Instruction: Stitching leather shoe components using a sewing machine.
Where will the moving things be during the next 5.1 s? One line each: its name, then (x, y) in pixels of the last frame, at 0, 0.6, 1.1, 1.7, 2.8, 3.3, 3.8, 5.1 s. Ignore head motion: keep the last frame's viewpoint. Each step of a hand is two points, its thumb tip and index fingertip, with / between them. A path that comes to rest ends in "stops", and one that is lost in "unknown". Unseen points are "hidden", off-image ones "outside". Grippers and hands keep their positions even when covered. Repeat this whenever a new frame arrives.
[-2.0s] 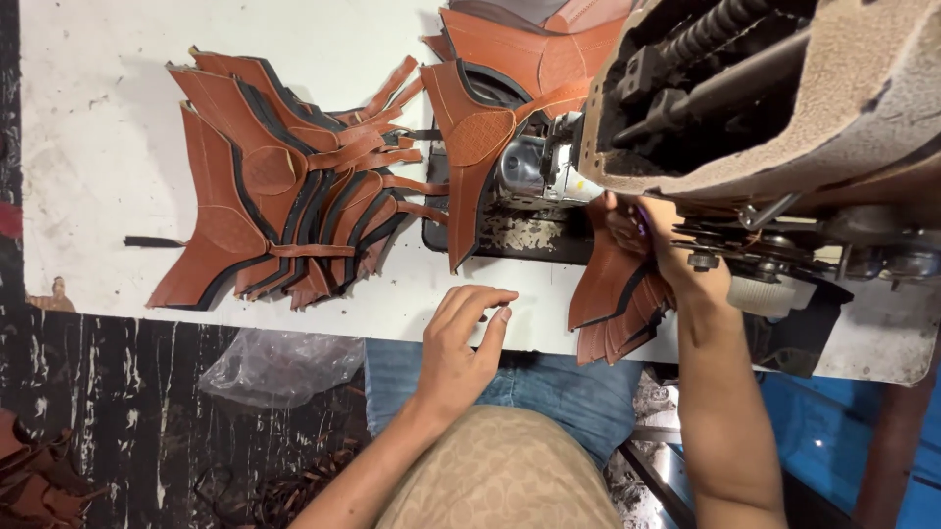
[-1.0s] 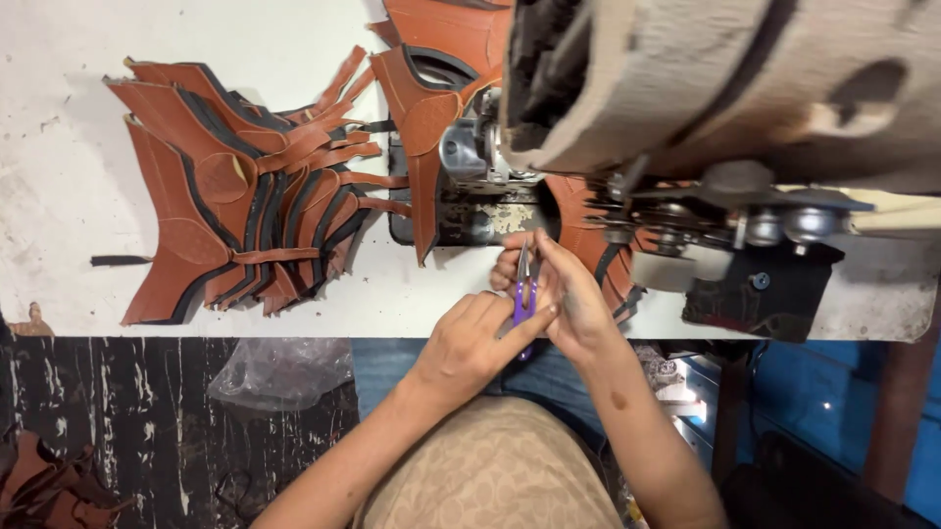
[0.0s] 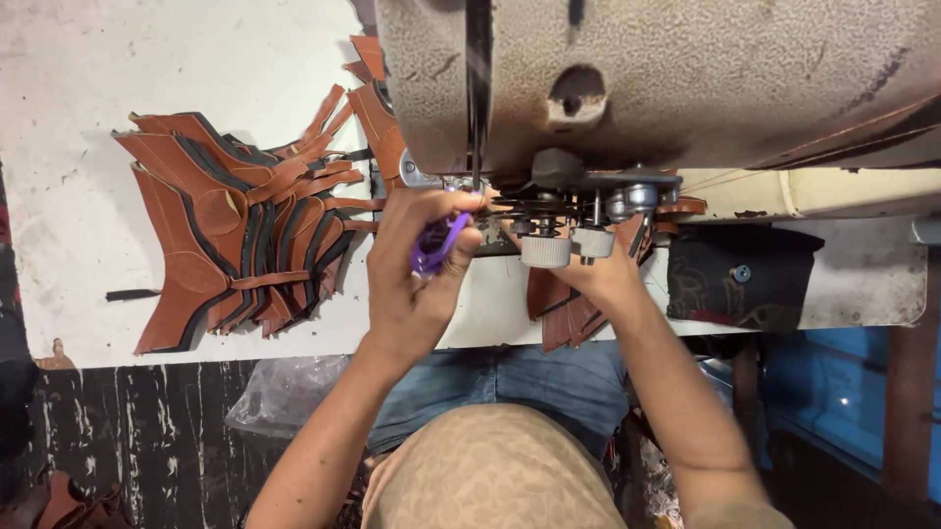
purple thread snips: (438, 244) (511, 316) (556, 333) (639, 346) (609, 382) (587, 370) (593, 363) (626, 315)
silver metal bobbin: hidden hidden (758, 389) (832, 334) hidden hidden hidden (774, 353)
left hand: (490, 240)/(473, 202) (542, 320)/(526, 259) (599, 340)/(595, 357) (660, 347)/(660, 328) (623, 380)/(619, 378) (591, 373)/(600, 360) (591, 373)/(600, 359) (651, 307)/(661, 294)
right hand: (531, 240)/(526, 222) (634, 298)/(597, 327) (749, 390)/(721, 370) (844, 297)/(827, 283) (826, 165)/(849, 141) outside outside (780, 346)/(797, 301)

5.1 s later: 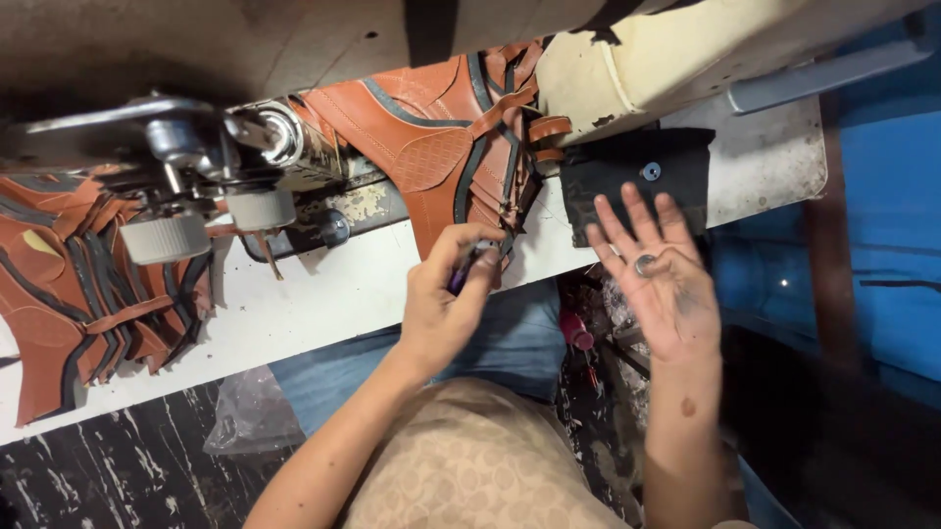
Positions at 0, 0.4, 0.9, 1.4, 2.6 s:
purple thread snips: (465, 267) (382, 292) (340, 286) stops
silver metal bobbin: (645, 266) (746, 245) hidden hidden hidden
left hand: (488, 253)/(498, 235) (389, 280)/(385, 250) (338, 283)/(332, 254) (342, 284)/(333, 254) (361, 280)/(348, 262)
right hand: (649, 257)/(657, 204) (785, 232)/(771, 212) outside unknown

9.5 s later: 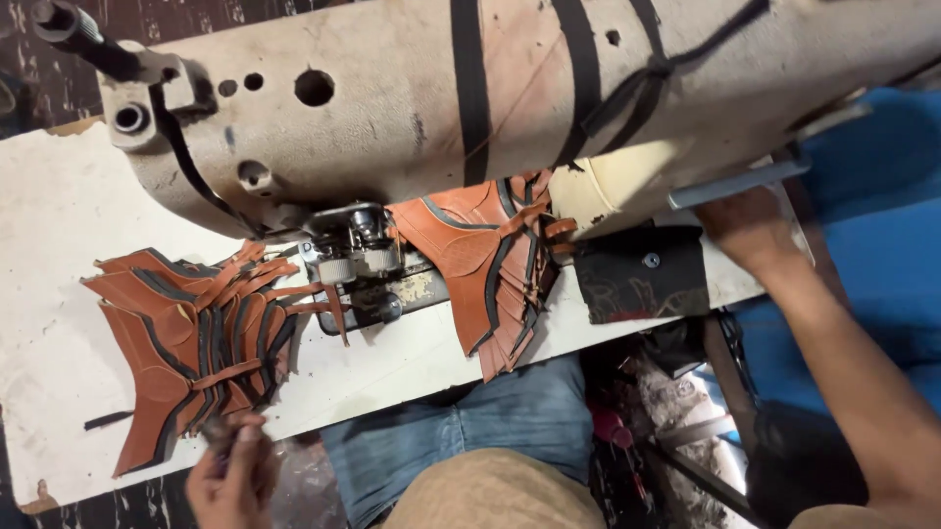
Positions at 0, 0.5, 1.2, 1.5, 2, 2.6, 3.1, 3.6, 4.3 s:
purple thread snips: (221, 438) (330, 414) (500, 377) (494, 393) (483, 421) (473, 373) (390, 354) (366, 362) (368, 351)
silver metal bobbin: hidden hidden (560, 365) (600, 299) (628, 273) stops
metal bobbin with dark thread: (651, 260) (651, 260) (651, 260) (651, 260) (668, 265) (542, 293) (396, 325) hidden hidden
left hand: (250, 432)/(263, 426) (254, 440)/(260, 425) (494, 385)/(489, 350) (514, 401)/(509, 377) (498, 408)/(494, 395) (473, 365)/(475, 329) (397, 338)/(391, 325) (356, 351)/(345, 298) (365, 333)/(364, 305)
right hand: (700, 209)/(689, 190) (596, 445)/(598, 425) (557, 364)/(548, 355) (596, 306)/(598, 300) (663, 273)/(682, 262) (512, 354)/(500, 337) (425, 324)/(421, 314) (429, 284)/(427, 266) (394, 299)/(386, 292)

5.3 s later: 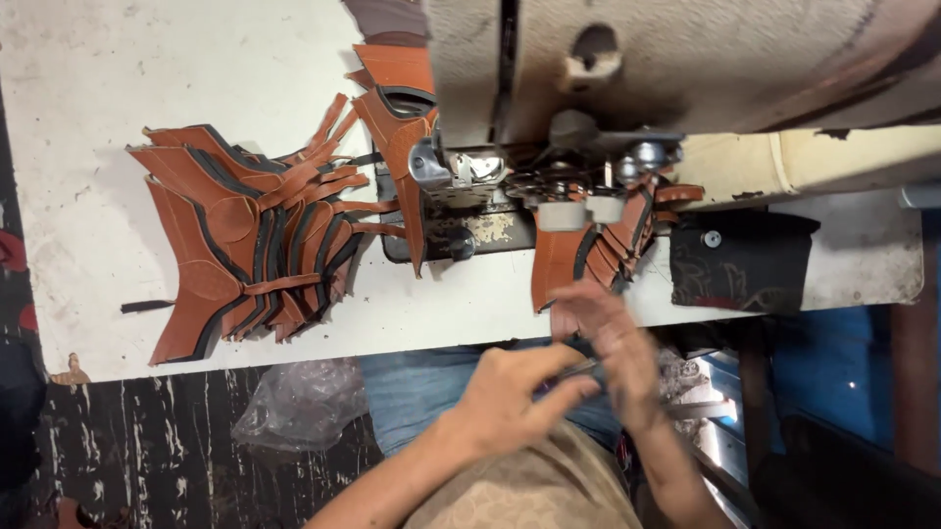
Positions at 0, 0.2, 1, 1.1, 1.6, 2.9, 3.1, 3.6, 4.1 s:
purple thread snips: (566, 376) (532, 332) (707, 282) (697, 269) stops
brown leather shoe upper with black lining: (397, 154) (397, 154) (397, 154) (397, 154) (397, 154) (410, 152) (385, 181) (383, 167) (420, 132)
round metal bobbin cover: (456, 242) (456, 242) (470, 239) (471, 239) (480, 236) hidden hidden hidden hidden
left hand: (574, 364)/(571, 354) (592, 336)/(594, 319) (561, 281)/(558, 258) (497, 273)/(494, 248) (412, 300)/(409, 312) (392, 207)/(362, 168) (371, 229)/(371, 202) (376, 228)/(358, 191) (440, 195)/(415, 147)
right hand: (606, 336)/(588, 318) (622, 389)/(605, 395) (709, 284)/(709, 272) (705, 275)/(719, 255) (462, 257)/(455, 236) (504, 111)/(490, 88) (535, 200)/(514, 199) (474, 220)/(461, 233) (480, 205)/(482, 192)

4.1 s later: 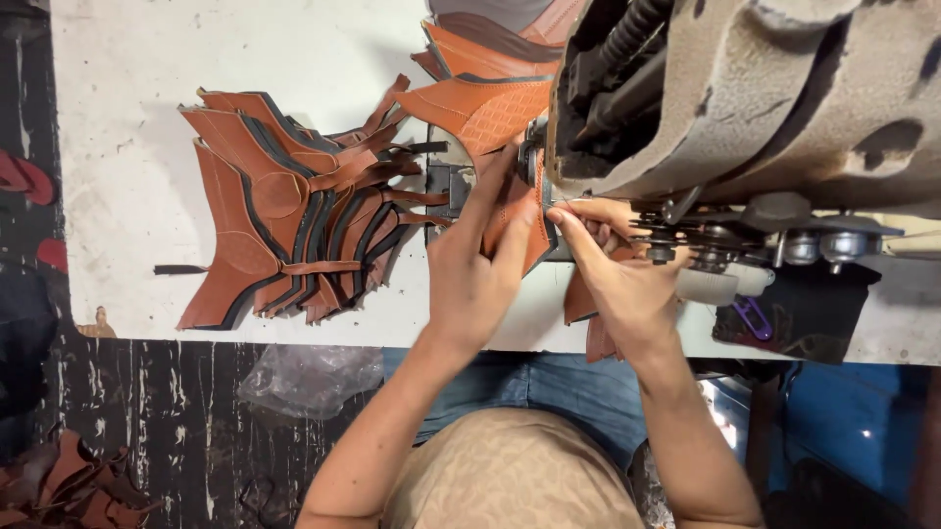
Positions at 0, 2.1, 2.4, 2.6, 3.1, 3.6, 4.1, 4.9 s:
brown leather shoe upper with black lining: (497, 129) (538, 122) (554, 121) (537, 117) (504, 117) (497, 112) (495, 110) (545, 110)
left hand: (525, 206)/(509, 152) (561, 221)/(560, 215) (550, 257)/(567, 232) (545, 266)/(564, 234) (510, 246)/(455, 178) (515, 252)/(464, 174) (515, 252)/(464, 183) (500, 231)/(468, 155)

